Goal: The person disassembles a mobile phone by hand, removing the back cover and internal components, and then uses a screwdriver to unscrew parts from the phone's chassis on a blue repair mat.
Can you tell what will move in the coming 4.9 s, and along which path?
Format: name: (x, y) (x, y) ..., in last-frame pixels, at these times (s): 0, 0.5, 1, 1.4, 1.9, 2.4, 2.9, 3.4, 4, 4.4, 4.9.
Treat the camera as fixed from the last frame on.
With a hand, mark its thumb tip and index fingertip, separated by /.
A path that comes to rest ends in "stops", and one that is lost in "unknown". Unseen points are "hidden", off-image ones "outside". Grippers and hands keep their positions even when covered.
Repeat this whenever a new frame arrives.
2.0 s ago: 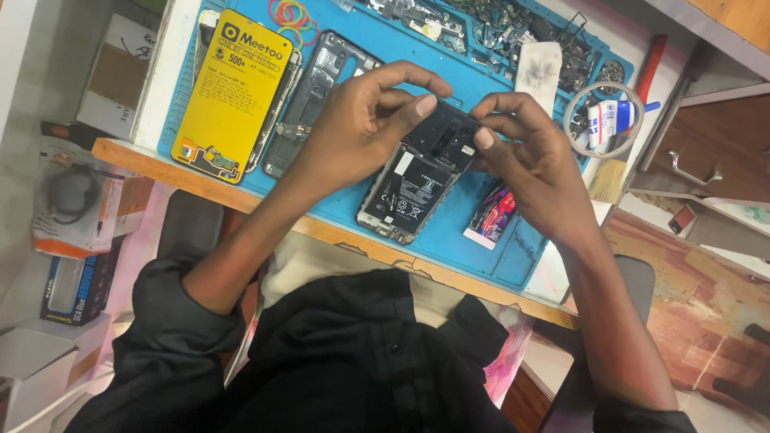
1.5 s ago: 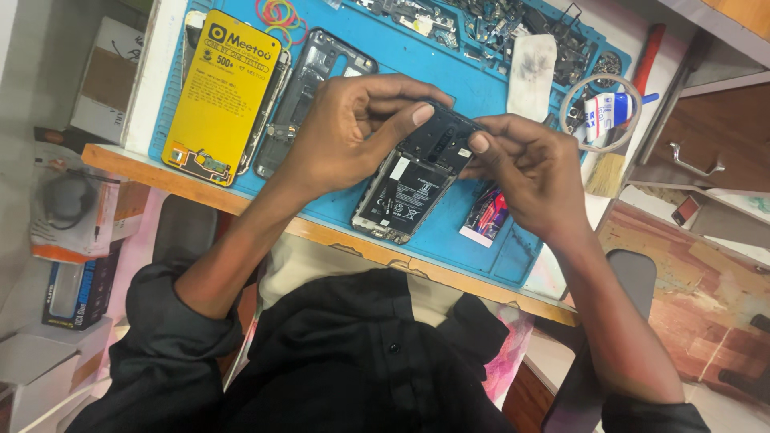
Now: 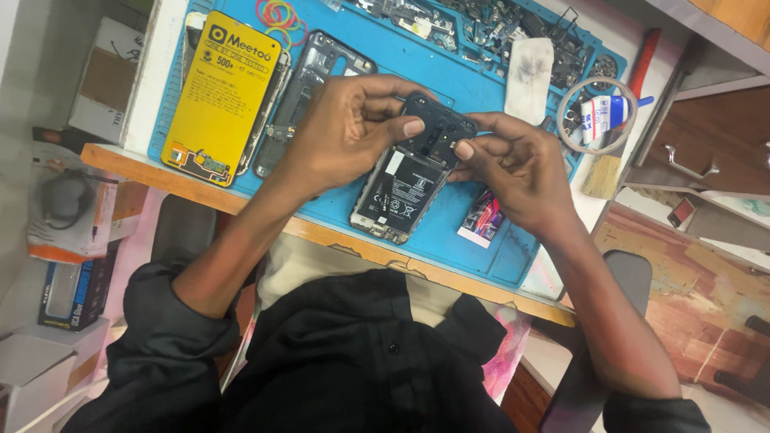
opened phone chassis with battery: (413, 168) (412, 166) (423, 166) (416, 165) (415, 158) stops
small black speaker cover plate: (280, 132) (280, 132) (280, 132) (280, 132) (315, 138) (348, 132) (427, 131) (409, 141) (391, 213) (389, 211) (400, 215)
left hand: (421, 129)/(433, 102) (418, 121)/(427, 96) (421, 116)/(424, 79) (416, 121)/(417, 84) (296, 126)/(304, 80) (343, 151)/(339, 124) (425, 156)/(417, 127) (395, 124)/(387, 119) (309, 139)/(305, 122) (365, 189)/(347, 175) (390, 213)/(368, 182)
right hand: (460, 147)/(453, 125) (453, 151)/(447, 112) (462, 141)/(455, 99) (455, 136)/(453, 93) (455, 132)/(457, 90) (447, 137)/(459, 91) (430, 172)/(426, 151) (430, 173)/(426, 155) (418, 227)/(414, 219) (415, 220)/(428, 210) (426, 219)/(442, 213)

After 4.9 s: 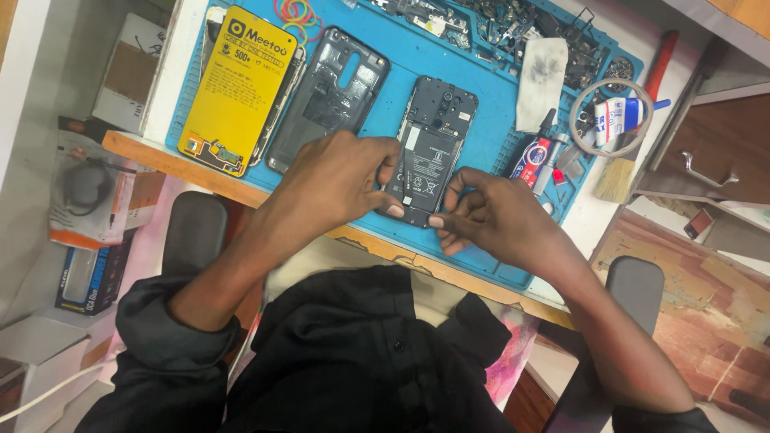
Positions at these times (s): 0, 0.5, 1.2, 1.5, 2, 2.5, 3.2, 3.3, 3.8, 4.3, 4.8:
opened phone chassis with battery: (427, 153) (436, 158) (449, 160) (356, 175) stops
dark grey phone back cover: (330, 105) (330, 105) (330, 105) (330, 105) (330, 105) (329, 102) (336, 109) (335, 105) (326, 98) (319, 97) (326, 79)
silver precision screwdriver: (547, 168) (547, 168) (547, 168) (549, 175) (543, 174) (591, 139) (383, 87) (376, 85) (357, 99) (367, 97) (405, 78)
left hand: (400, 212)/(379, 181) (400, 216)/(390, 178) (407, 210)/(388, 176) (404, 240)/(416, 189) (404, 228)/(423, 180) (306, 189)/(335, 76) (323, 17)/outside (317, 18)/(321, 1) (323, 35)/(323, 27) (335, 48)/(331, 35) (371, 145)/(357, 95)
right hand: (436, 220)/(452, 214) (445, 216)/(458, 209) (561, 161)/(575, 125) (547, 187)/(560, 142) (547, 195)/(560, 130) (577, 153)/(630, 95) (372, 108)/(409, 20) (372, 103)/(406, 14) (375, 116)/(400, 31) (384, 111)/(425, 36) (414, 86)/(470, 23)

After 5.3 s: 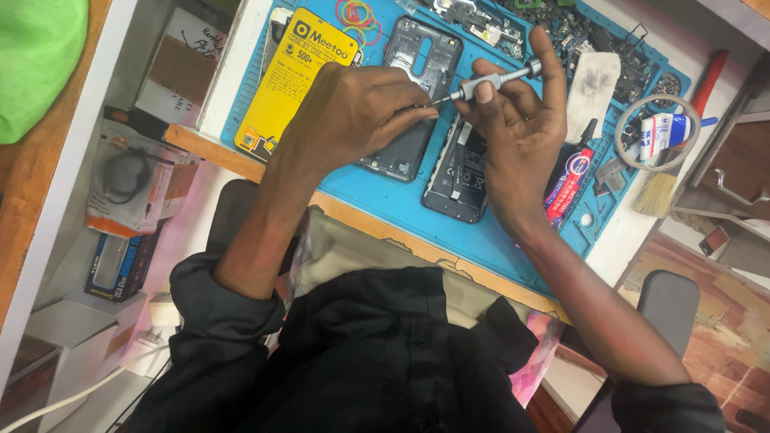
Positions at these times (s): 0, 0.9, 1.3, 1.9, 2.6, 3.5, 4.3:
opened phone chassis with battery: (466, 162) (466, 162) (466, 162) (472, 140) (478, 135) (482, 136) (486, 134)
silver precision screwdriver: (490, 84) (494, 84) (504, 82) (581, 105) (579, 111) (573, 115) (542, 119)
left hand: (431, 119)/(417, 102) (426, 111)/(426, 101) (428, 109)/(427, 100) (450, 138)/(464, 116) (467, 156)/(468, 133) (464, 157)/(469, 135) (463, 154)/(477, 123)
right hand: (481, 90)/(540, 34) (487, 91)/(544, 35) (501, 85)/(558, 38) (569, 109)/(642, 68) (564, 119)/(639, 76) (557, 120)/(613, 72) (555, 129)/(550, 93)

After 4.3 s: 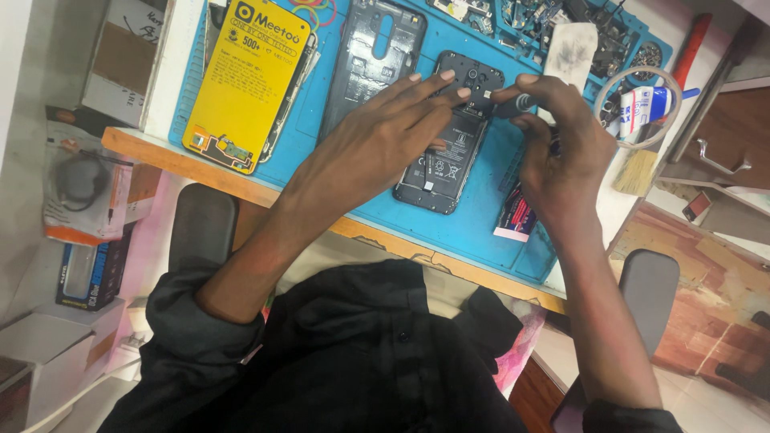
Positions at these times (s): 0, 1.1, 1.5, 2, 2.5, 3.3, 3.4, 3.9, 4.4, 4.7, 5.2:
silver precision screwdriver: (517, 105) (521, 103) (531, 121) (513, 129) (511, 130) (512, 132) (522, 131) (562, 91) (511, 125) (517, 122) (545, 103)
red and blue glue tube: (516, 212) (516, 212) (516, 212) (516, 212) (516, 212) (516, 212) (516, 212) (524, 189) (516, 194) (510, 197) (501, 202)
left hand: (436, 144)/(448, 110) (430, 132)/(445, 108) (421, 127)/(453, 87) (415, 126)/(455, 80) (417, 129)/(451, 87) (429, 135)/(447, 98) (434, 137)/(444, 105) (443, 147)/(438, 128) (437, 145)/(439, 125) stops
right hand: (532, 115)/(525, 77) (512, 113)/(538, 70) (519, 119)/(545, 68) (497, 127)/(513, 95) (494, 129)/(504, 95) (497, 129)/(511, 97) (507, 125)/(517, 92) (549, 95)/(599, 43) (487, 128)/(580, 70) (489, 128)/(581, 65) (529, 107)/(616, 49)

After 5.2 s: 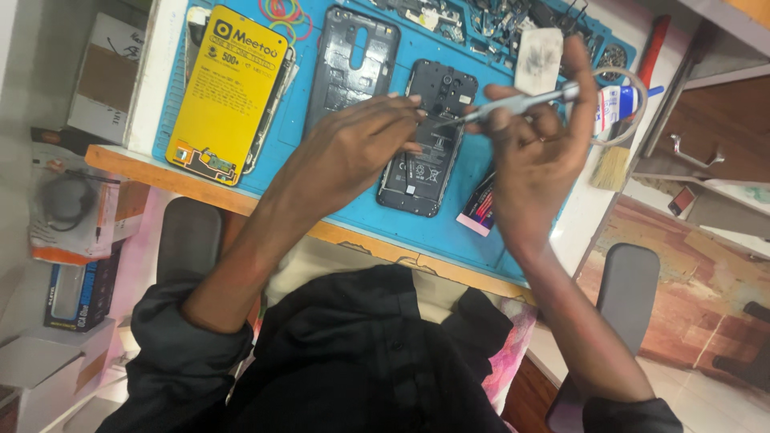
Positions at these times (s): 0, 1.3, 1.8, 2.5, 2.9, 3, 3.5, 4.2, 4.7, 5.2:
silver precision screwdriver: (515, 105) (506, 43) (501, 47) (477, 57) (452, 63) (454, 62) (462, 56) (461, 55) (457, 54) (520, 19)
left hand: (415, 146)/(416, 124) (418, 142)/(425, 83) (409, 138)/(424, 80) (409, 139)/(423, 83) (415, 138)/(420, 90) (418, 139)/(418, 94) (415, 142)/(421, 90) (422, 144)/(416, 119) (420, 145)/(417, 123) (415, 143)/(423, 104)
right hand: (499, 108)/(578, 51) (485, 45)/outside (478, 50)/outside (484, 67)/(502, 4) (472, 66)/(454, 20) (463, 69)/(455, 20) (470, 67)/(463, 12) (477, 65)/(463, 11) (457, 68)/(455, 15) (502, 35)/outside

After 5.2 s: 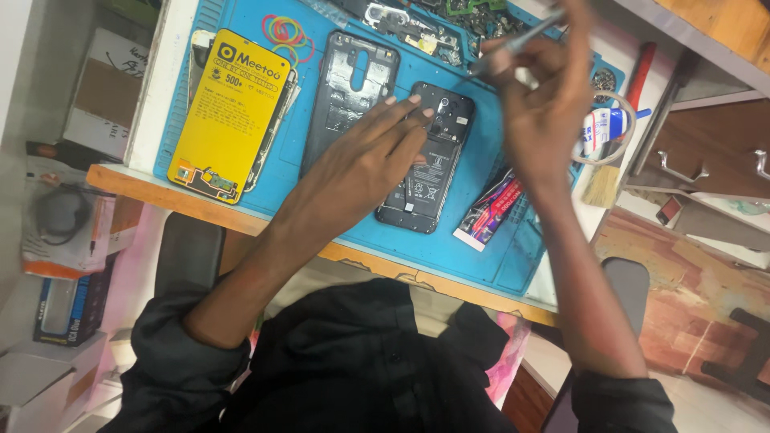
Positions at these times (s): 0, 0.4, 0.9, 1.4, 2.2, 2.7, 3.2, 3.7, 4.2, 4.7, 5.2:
silver precision screwdriver: (517, 45) (520, 103) (519, 109) (516, 110) (514, 114) (512, 117) (512, 63) (482, 73) (448, 76) (500, 83) (473, 106)
red and blue glue tube: (492, 206) (492, 206) (505, 199) (511, 206) (487, 223) stops
left hand: (416, 160)/(423, 123) (413, 162)/(425, 127) (418, 158)/(426, 128) (432, 140)/(446, 111) (431, 137)/(433, 106) (415, 146)/(415, 119) (419, 152)/(416, 126) (422, 154)/(416, 126) (414, 155)/(412, 128) (404, 140)/(394, 128) (396, 136)/(395, 124)
right hand: (500, 58)/outside (484, 104)/(482, 100) (476, 107)/(479, 102) (476, 109)/(478, 104) (475, 113)/(476, 108) (507, 106)/(502, 43) (493, 62)/(555, 10) (463, 78)/(505, 24) (453, 91)/(439, 23) (467, 91)/(557, 27) (451, 117)/(538, 45)

